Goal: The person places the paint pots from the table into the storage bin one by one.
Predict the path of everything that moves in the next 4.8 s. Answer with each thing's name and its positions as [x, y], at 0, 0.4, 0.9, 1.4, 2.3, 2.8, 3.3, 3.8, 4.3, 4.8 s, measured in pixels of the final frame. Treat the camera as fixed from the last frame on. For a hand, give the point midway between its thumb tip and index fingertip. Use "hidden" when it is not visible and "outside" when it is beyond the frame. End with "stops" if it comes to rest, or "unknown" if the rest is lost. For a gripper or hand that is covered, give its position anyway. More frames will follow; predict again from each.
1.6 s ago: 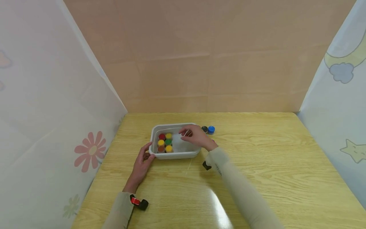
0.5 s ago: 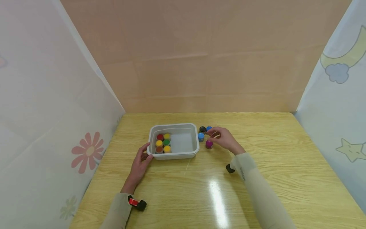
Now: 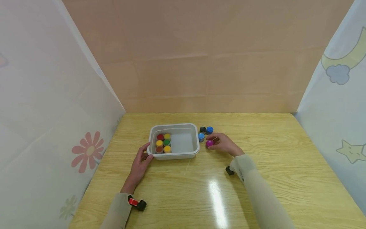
magenta paint pot: [210, 144] [210, 143] [210, 136] [209, 133] [202, 130] [197, 130] [190, 131] [188, 134] [178, 134] [175, 135]
right hand: [210, 145] [211, 145] [211, 138] [209, 133] [202, 130] [196, 131] [191, 133] [187, 135] [177, 135] [175, 136]

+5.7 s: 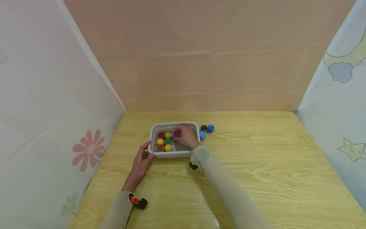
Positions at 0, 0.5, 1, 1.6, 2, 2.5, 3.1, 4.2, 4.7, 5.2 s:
dark blue paint pot: [210, 128] [210, 128] [210, 128] [210, 128] [210, 128] [210, 128] [211, 129] [210, 120] [207, 118] [207, 118]
right hand: [176, 137] [177, 137] [176, 137] [178, 130] [194, 124] [213, 124] [212, 129] [213, 120] [211, 116] [210, 114]

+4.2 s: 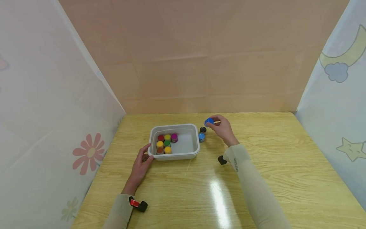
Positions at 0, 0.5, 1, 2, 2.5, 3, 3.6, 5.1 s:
dark blue paint pot: [209, 122] [206, 119] [205, 119] [200, 124] [190, 130] [182, 133] [177, 135] [175, 141]
right hand: [212, 121] [210, 117] [208, 116] [199, 124] [190, 130] [184, 132] [176, 134] [175, 142]

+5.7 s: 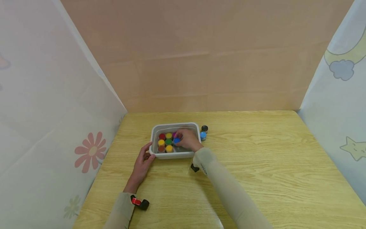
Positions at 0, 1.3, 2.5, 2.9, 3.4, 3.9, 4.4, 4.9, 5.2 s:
black paint pot: [205, 128] [205, 128] [205, 128] [205, 128] [204, 128] [205, 128] [209, 126] [209, 123] [204, 121]
right hand: [177, 143] [177, 142] [200, 122] [207, 124] [208, 127] [207, 128] [211, 124] [212, 118] [207, 117]

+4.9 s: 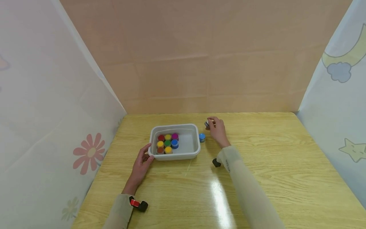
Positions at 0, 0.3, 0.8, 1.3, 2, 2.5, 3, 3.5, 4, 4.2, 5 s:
black paint pot: [208, 125] [202, 122] [200, 121] [200, 124] [189, 129] [183, 133] [182, 135] [179, 137] [176, 143] [176, 144] [177, 146]
right hand: [211, 120] [206, 118] [202, 120] [198, 123] [190, 130] [183, 134] [181, 137] [178, 140] [175, 146] [175, 148] [176, 150]

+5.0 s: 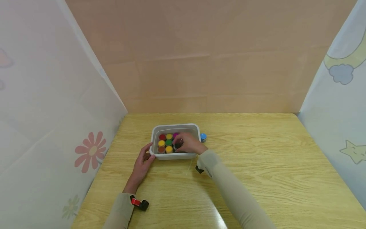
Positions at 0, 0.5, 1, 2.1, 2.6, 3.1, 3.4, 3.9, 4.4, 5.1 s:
light blue paint pot: [204, 137] [204, 137] [204, 137] [204, 137] [204, 137] [204, 137] [203, 137] [203, 137] [204, 136] [206, 129]
right hand: [177, 150] [177, 151] [177, 151] [177, 150] [187, 131] [205, 128] [204, 134] [203, 137] [205, 134] [210, 126]

